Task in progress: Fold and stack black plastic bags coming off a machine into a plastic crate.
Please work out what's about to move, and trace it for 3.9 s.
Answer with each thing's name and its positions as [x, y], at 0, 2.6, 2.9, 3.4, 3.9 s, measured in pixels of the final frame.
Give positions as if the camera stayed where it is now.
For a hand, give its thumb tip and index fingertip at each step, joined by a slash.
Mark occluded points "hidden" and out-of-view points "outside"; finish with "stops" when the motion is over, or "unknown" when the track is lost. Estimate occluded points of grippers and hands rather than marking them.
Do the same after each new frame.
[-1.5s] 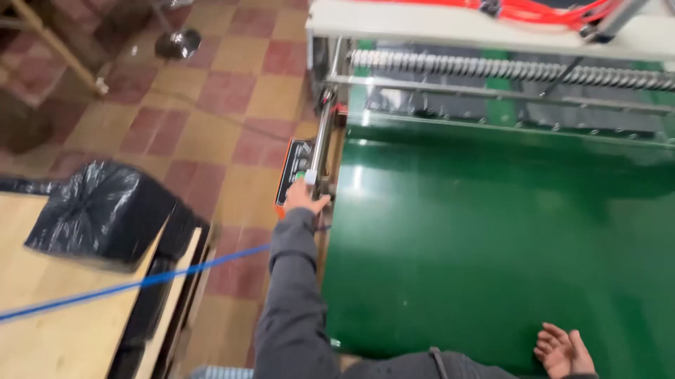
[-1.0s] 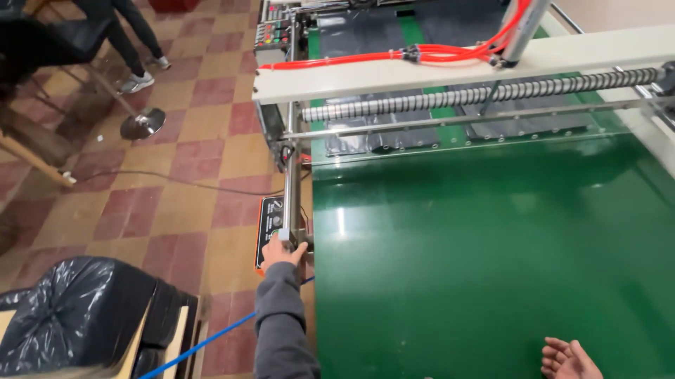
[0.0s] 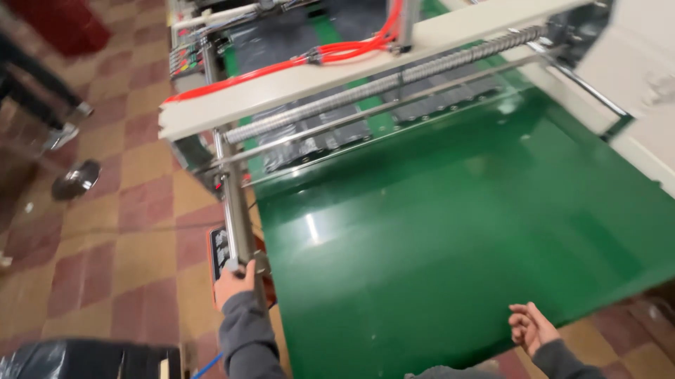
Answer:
right hand: [532, 301]/[513, 305] outside outside outside outside

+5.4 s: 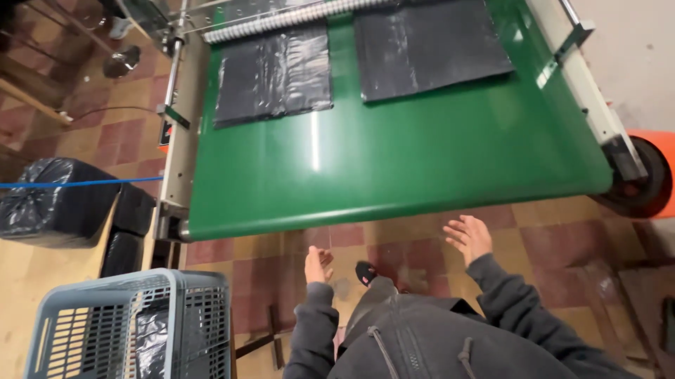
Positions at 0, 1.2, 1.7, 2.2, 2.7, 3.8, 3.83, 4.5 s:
narrow bunch of black plastic bags: [274, 72] [280, 146] [277, 95] [277, 94] [271, 111] [283, 140] [283, 138] [299, 155]
wide bunch of black plastic bags: [432, 44] [444, 93] [479, 112] stops
left hand: [311, 243]/[322, 248] [209, 230]/[230, 229] [218, 100]/[207, 101] [223, 159]/[221, 165] [262, 131]/[245, 118] [253, 136]/[241, 123] [265, 133]/[254, 119] [278, 218]/[274, 214]
right hand: [470, 217]/[464, 217] [484, 106]/[456, 90] [335, 121]/[346, 126] [345, 127]/[356, 129] [315, 79]/[318, 58] [286, 143]/[293, 125] [272, 139]/[279, 120] [291, 219]/[281, 196]

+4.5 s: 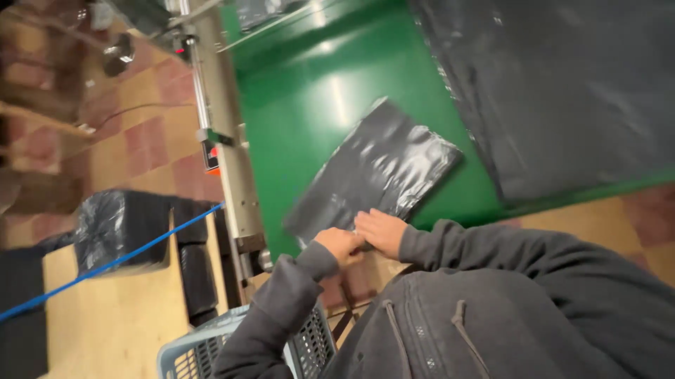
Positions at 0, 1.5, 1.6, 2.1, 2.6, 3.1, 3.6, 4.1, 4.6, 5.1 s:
narrow bunch of black plastic bags: [369, 179] [350, 203] stops
wide bunch of black plastic bags: [559, 89] outside outside [522, 14] [535, 59] [565, 63] [544, 69] [616, 98] [628, 97] [522, 158]
left hand: [358, 248]/[351, 243] [442, 108]/[430, 106] [455, 113]/[433, 111] [514, 67]/[486, 47] [449, 73]/[438, 61] [513, 58]/[504, 30] [517, 131]/[467, 104] [625, 134]/[610, 138] [579, 81]/[545, 90] [481, 174]/[466, 160]
right hand: [371, 246]/[356, 224] outside outside outside outside [567, 56]/[552, 17] [617, 20]/outside [625, 173]/[606, 158] outside [591, 135]/[569, 113]

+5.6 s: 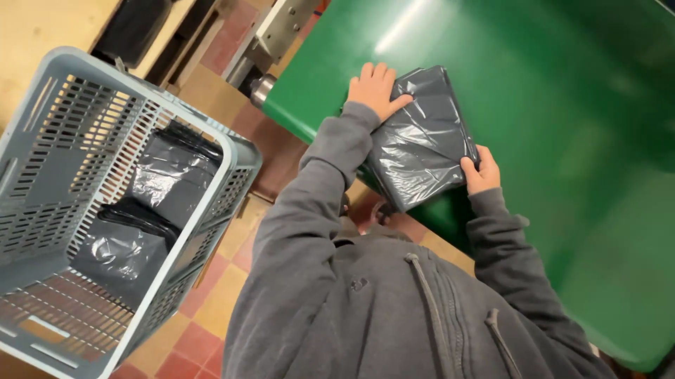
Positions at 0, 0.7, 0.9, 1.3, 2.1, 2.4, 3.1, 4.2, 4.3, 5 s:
narrow bunch of black plastic bags: [418, 142] [244, 143] [146, 160] [191, 193] hidden hidden hidden hidden hidden hidden
wide bunch of black plastic bags: [420, 137] [220, 145] [124, 157] [173, 188] [173, 143] stops
narrow bunch of black plastic bags: outside outside outside outside outside outside outside [462, 23] [459, 14] [428, 71]
left hand: [413, 102]/[394, 79] [101, 145]/[30, 113] outside [158, 209]/[136, 171] [251, 164]/[264, 155] [344, 184]/[349, 186] [316, 165]/[330, 168] outside [360, 16]/[342, 14] [364, 7]/[350, 5]
right hand: [467, 165]/[469, 152] [271, 165]/[271, 145] [164, 157]/[164, 144] [200, 190]/[211, 172] [411, 236]/[412, 231] [469, 272]/[467, 267] [476, 289]/[469, 279] [491, 97]/[492, 107] [489, 98]/[492, 108] [512, 59]/[539, 45]

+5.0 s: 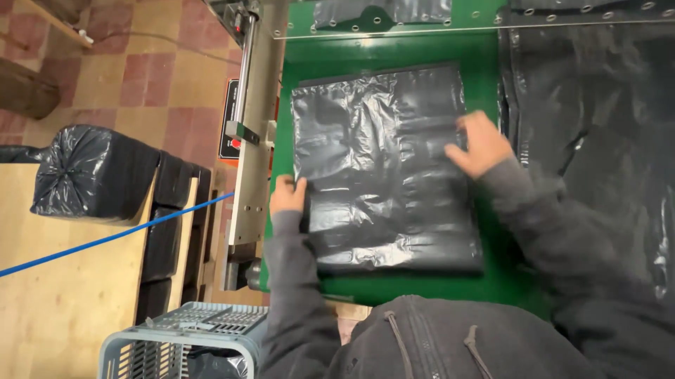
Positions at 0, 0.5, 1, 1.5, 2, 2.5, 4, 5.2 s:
narrow bunch of black plastic bags: [382, 171] [388, 167] [391, 220] [391, 229] [381, 235] [370, 236] [433, 252] [433, 252]
wide bunch of black plastic bags: [596, 142] [596, 142] [596, 142] [596, 142] [596, 142] [596, 142] [580, 166] [588, 189]
left hand: [304, 180]/[291, 181] [331, 156]/[321, 144] [286, 175]/[298, 176] [360, 240]/[342, 206] [356, 303]/[348, 295] [337, 229]/[327, 224] [599, 197]/[594, 200] [635, 161]/[632, 162]
right hand: [448, 150]/[460, 128] [430, 93]/[433, 78] [457, 267]/[451, 251] [411, 222]/[429, 184] [373, 304]/[366, 283] [516, 277]/[513, 271] outside outside

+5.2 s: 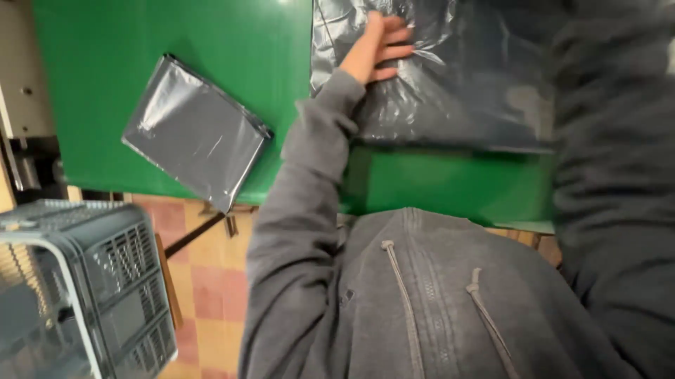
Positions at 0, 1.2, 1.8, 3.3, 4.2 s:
narrow bunch of black plastic bags: [197, 133] [197, 133] [197, 133] [252, 170] [50, 348]
wide bunch of black plastic bags: [443, 68] [402, 65] [419, 78] [244, 170] [27, 369]
left hand: [361, 18]/[399, 24] [385, 41]/outside [364, 149]/[357, 147] [199, 144]/[178, 131] outside
right hand: [500, 50]/[512, 31] [385, 57]/outside [369, 170]/[367, 125] [285, 185]/[288, 173] [112, 301]/[108, 291]

